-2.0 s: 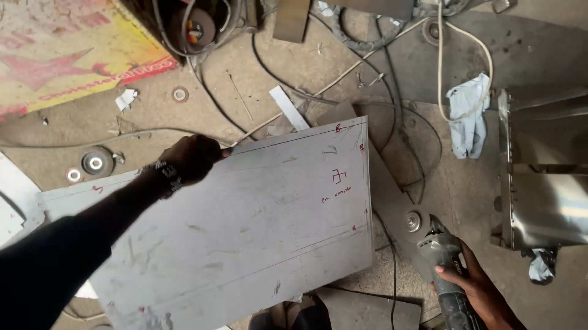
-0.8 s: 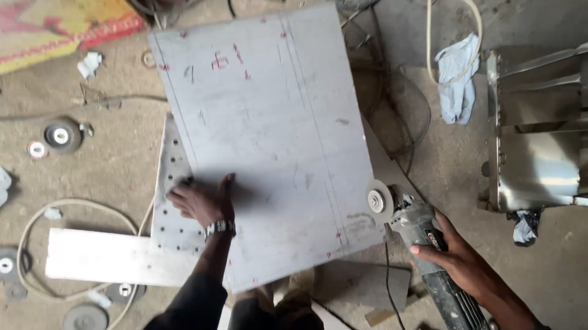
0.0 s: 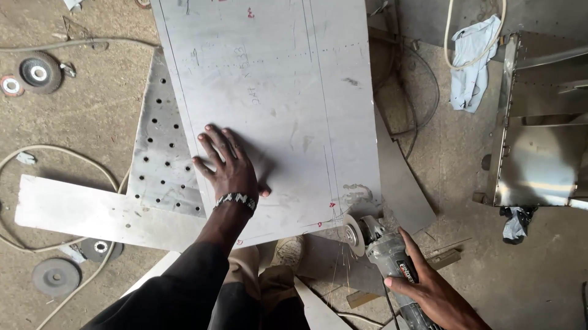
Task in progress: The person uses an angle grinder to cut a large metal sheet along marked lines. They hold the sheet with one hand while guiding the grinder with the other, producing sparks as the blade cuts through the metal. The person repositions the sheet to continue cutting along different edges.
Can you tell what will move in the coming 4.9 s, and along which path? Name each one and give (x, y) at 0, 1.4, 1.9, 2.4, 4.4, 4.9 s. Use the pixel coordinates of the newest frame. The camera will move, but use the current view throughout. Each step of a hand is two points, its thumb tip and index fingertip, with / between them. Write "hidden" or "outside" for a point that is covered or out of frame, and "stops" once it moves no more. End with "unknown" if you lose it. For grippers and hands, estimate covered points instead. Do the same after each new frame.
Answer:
left hand: (271, 195)/(224, 130) (269, 195)/(221, 128) (269, 193)/(219, 129) (270, 195)/(219, 128) (267, 193)/(210, 134) (266, 188)/(215, 132)

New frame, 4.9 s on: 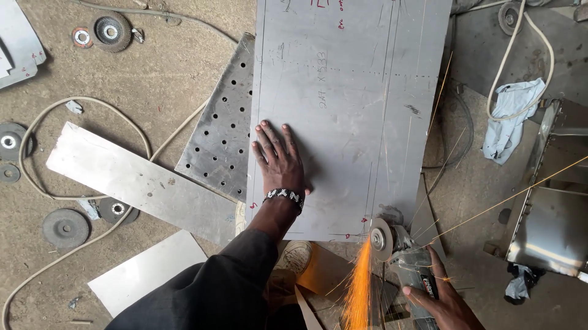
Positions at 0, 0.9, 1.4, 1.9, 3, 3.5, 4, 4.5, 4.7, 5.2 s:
gray angle grinder: (416, 278) (415, 271) (417, 262) hidden hidden hidden hidden (421, 253) (421, 248) (423, 240)
right hand: (404, 283)/(427, 245) (404, 267)/(429, 230) (405, 257)/(433, 221) unknown

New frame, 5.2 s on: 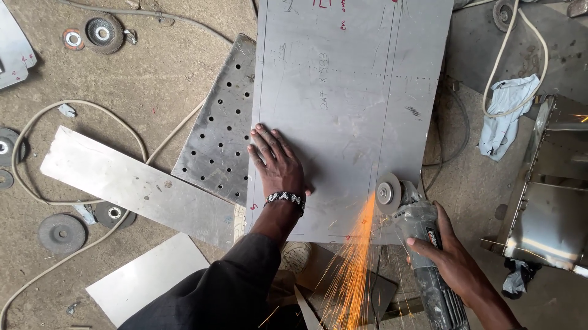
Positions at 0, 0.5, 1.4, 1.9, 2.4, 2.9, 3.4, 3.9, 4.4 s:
gray angle grinder: (423, 240) (423, 240) (421, 252) (421, 250) (424, 246) (424, 243) (426, 233) (425, 225) (426, 223)
right hand: (411, 237)/(438, 200) (412, 237)/(438, 199) (411, 251)/(436, 214) (410, 248)/(435, 211) (410, 247)/(438, 207) (412, 242)/(437, 204) (414, 231)/(439, 192) (414, 221)/(441, 184) (415, 220)/(443, 185)

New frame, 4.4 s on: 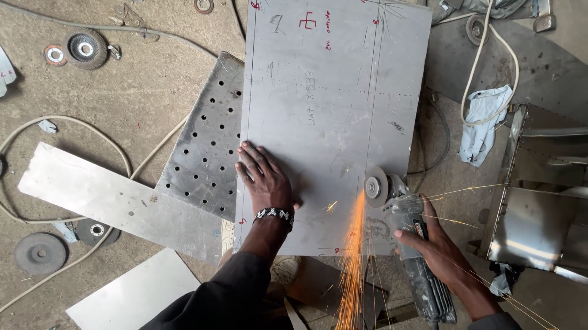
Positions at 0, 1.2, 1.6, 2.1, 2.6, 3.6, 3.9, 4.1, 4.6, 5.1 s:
gray angle grinder: (410, 232) (408, 240) (412, 231) (414, 224) (415, 216) (414, 231) (412, 229) (411, 230) (413, 219) (411, 220)
left hand: (301, 207)/(258, 147) (302, 208)/(258, 148) (303, 207)/(260, 147) (303, 208)/(260, 149) (303, 208)/(268, 145) (281, 145)/(292, 115) (282, 144)/(291, 115) (281, 140)/(290, 114) (279, 140)/(286, 114) (278, 139)/(284, 114)
right hand: (399, 230)/(425, 194) (396, 239)/(420, 202) (400, 230)/(425, 193) (401, 221)/(425, 184) (402, 211)/(428, 174) (402, 228)/(426, 189) (400, 226)/(426, 189) (400, 227)/(424, 189) (402, 216)/(426, 179) (400, 218)/(423, 182)

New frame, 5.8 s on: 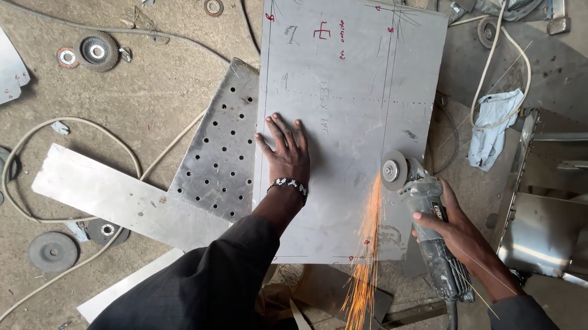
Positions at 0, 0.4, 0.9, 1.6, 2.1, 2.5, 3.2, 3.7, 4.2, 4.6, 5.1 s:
gray angle grinder: (429, 218) (430, 210) (430, 209) (429, 215) (428, 213) (432, 201) (433, 184) (432, 197) (431, 201) (433, 197) (442, 194)
left hand: (290, 147)/(296, 121) (291, 147)/(296, 121) (291, 147)/(295, 122) (290, 146)/(291, 122) (290, 147)/(290, 122) (289, 149)/(290, 123) (290, 148)/(290, 123) (291, 149)/(290, 123) (291, 149)/(290, 123) (292, 150)/(291, 124) (308, 164)/(296, 129)
right hand: (418, 213)/(442, 176) (418, 206)/(444, 171) (418, 204)/(446, 168) (417, 212)/(442, 175) (418, 206)/(444, 171) (421, 196)/(446, 159) (421, 178)/(445, 144) (421, 191)/(447, 157) (421, 196)/(444, 161) (422, 190)/(444, 156) (435, 190)/(455, 154)

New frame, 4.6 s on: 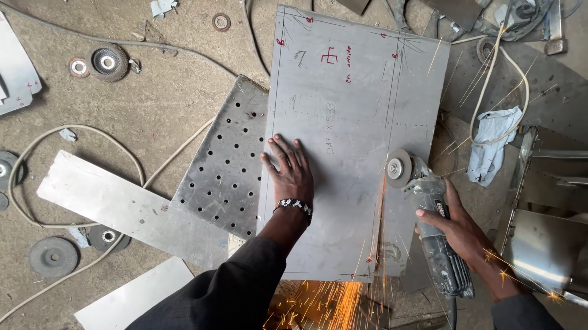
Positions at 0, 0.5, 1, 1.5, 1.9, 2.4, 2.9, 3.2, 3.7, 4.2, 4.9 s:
gray angle grinder: (432, 215) (440, 212) (443, 223) (437, 201) (439, 203) (443, 195) (441, 186) (443, 181) (443, 174) (441, 186) (442, 178)
left hand: (295, 164)/(294, 140) (310, 179)/(299, 144) (310, 178)/(318, 109) (309, 177)/(318, 108) (307, 177)/(316, 109) (305, 167)/(314, 108) (305, 164)/(314, 108) (306, 157)/(312, 106) (304, 153)/(311, 107) (304, 145)/(310, 107) (303, 142)/(309, 106)
right hand: (421, 208)/(443, 175) (434, 209)/(453, 174) (438, 218)/(459, 183) (433, 200)/(453, 169) (431, 199)/(452, 166) (435, 188)/(455, 156) (433, 180)/(456, 148) (432, 176)/(455, 143) (433, 170)/(457, 139) (430, 181)/(456, 150) (432, 172)/(456, 141)

